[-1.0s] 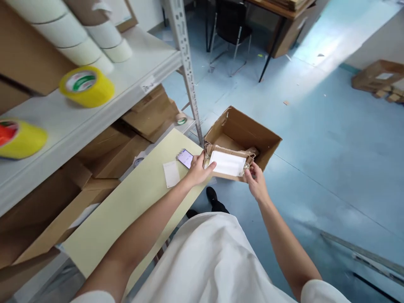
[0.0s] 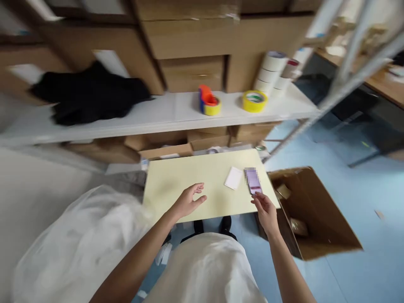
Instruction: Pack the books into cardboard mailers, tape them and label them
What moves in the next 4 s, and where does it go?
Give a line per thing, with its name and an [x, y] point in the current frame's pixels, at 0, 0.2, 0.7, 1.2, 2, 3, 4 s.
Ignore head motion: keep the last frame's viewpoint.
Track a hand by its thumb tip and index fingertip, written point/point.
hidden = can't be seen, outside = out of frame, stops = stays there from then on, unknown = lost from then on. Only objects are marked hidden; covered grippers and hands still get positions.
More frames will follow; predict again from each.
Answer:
small yellow and pink children's book: hidden outside outside outside outside [130, 245] [189, 189]
left hand: [207, 196]/[206, 186] [159, 214]/[161, 211] [102, 294]/[117, 294] outside outside [96, 288]/[109, 260] [170, 202]/[173, 199]
right hand: [256, 199]/[256, 194] [204, 200]/[205, 195] [146, 247]/[142, 249] outside outside [116, 242]/[129, 220] [197, 170]/[194, 171]

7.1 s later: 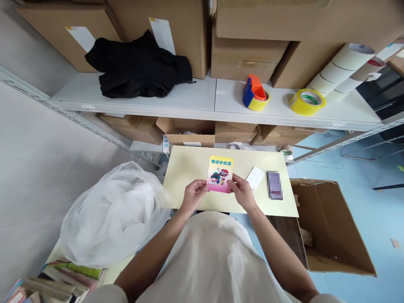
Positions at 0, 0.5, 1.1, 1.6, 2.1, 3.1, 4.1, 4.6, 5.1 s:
small yellow and pink children's book: [220, 174] [205, 174] [182, 159] [180, 156] stops
orange and blue tape dispenser: [256, 93] [256, 93] [256, 93] hidden hidden [252, 94] [237, 182] [238, 183] [240, 181]
left hand: [209, 186]/[206, 183] [191, 185]/[191, 179] [173, 166]/[175, 162] [173, 162]/[175, 159] [171, 161]/[174, 159] [258, 94]/[250, 89] [239, 191]/[234, 181] [240, 194]/[234, 182] [236, 195]/[229, 184]
right hand: [228, 181]/[224, 176] [213, 179]/[212, 174] [186, 162]/[188, 160] [186, 160]/[185, 158] [187, 160]/[187, 157] [265, 90]/[264, 93] [241, 191]/[247, 184] [243, 192]/[250, 184] [246, 193]/[256, 183]

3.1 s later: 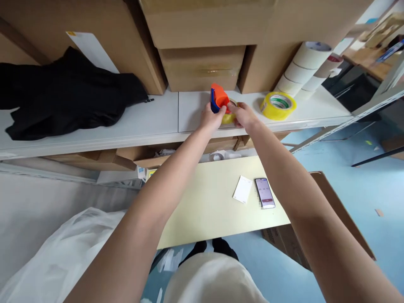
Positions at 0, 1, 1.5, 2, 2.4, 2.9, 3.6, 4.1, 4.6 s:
orange and blue tape dispenser: [222, 104] [226, 198] [228, 197] stops
left hand: [225, 106]/[216, 101] [229, 211]/[221, 200] [230, 214]/[222, 200] [226, 218]/[217, 204] [195, 256]/[191, 246] outside [105, 293]/[101, 277] outside/[66, 298] outside
right hand: [232, 100]/[233, 102] [231, 211]/[236, 200] [233, 211]/[240, 198] [236, 214]/[245, 199] [219, 218]/[216, 207] [169, 269]/[164, 266] [89, 284]/[86, 272] outside outside

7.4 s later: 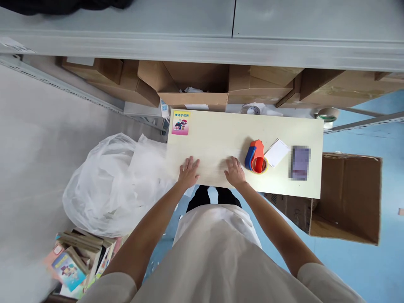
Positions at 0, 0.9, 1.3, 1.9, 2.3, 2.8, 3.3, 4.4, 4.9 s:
small yellow and pink children's book: [181, 123] [182, 123] [185, 128] [217, 160] [228, 168] stops
white foam wrapping sheet: [196, 163] [186, 163] [186, 163] [186, 163] [186, 163] [191, 167] [189, 166] [205, 165] [210, 164]
right hand: [226, 172]/[226, 162] [190, 124]/[188, 128] [183, 132]/[184, 131] [220, 168]/[222, 166] [236, 176]/[235, 173] [234, 180]/[244, 171] [231, 177]/[237, 179] [222, 175]/[223, 172] [232, 180]/[235, 174]

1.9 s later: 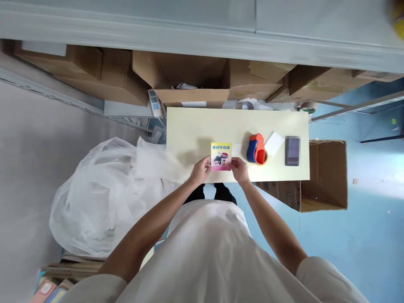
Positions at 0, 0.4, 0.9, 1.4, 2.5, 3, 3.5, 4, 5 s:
small yellow and pink children's book: [221, 156] [231, 163] [230, 162] [230, 163] [229, 163] [231, 164] [231, 163] [226, 162] [219, 158]
white foam wrapping sheet: [189, 162] [189, 162] [197, 166] [195, 165] [212, 162] [216, 161] [216, 163] [213, 162] [213, 157]
left hand: [209, 168]/[211, 157] [224, 173]/[226, 163] [227, 179]/[231, 169] [227, 180]/[229, 170] [225, 162]/[222, 159] [227, 167]/[222, 164] [229, 162]/[232, 166] [221, 164]/[221, 165] [209, 158]/[211, 162]
right hand: [228, 164]/[228, 161] [240, 170]/[238, 167] [238, 174]/[246, 164] [236, 171]/[242, 172] [229, 170]/[228, 167] [238, 173]/[238, 168] [229, 171]/[231, 167] [234, 171]/[235, 165] [223, 167]/[223, 162]

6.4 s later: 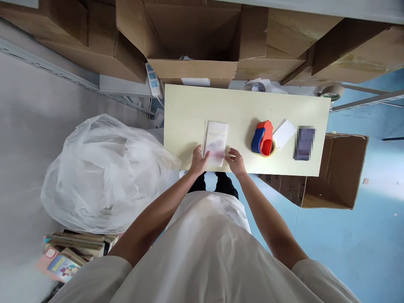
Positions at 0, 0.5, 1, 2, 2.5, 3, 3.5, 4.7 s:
small yellow and pink children's book: [216, 144] [199, 125] [182, 101] [182, 105] stops
white foam wrapping sheet: [215, 144] [201, 126] [185, 102] stops
flattened cardboard mailer with white label: hidden hidden hidden outside outside outside outside [196, 220]
left hand: [209, 151]/[202, 145] [199, 139]/[191, 131] [181, 115]/[173, 107] [196, 210]/[188, 194] outside unknown
right hand: [226, 156]/[228, 149] [206, 142]/[208, 133] [191, 122]/[192, 110] [210, 168]/[211, 162] [123, 293]/[123, 281] outside outside [272, 221]/[267, 212]

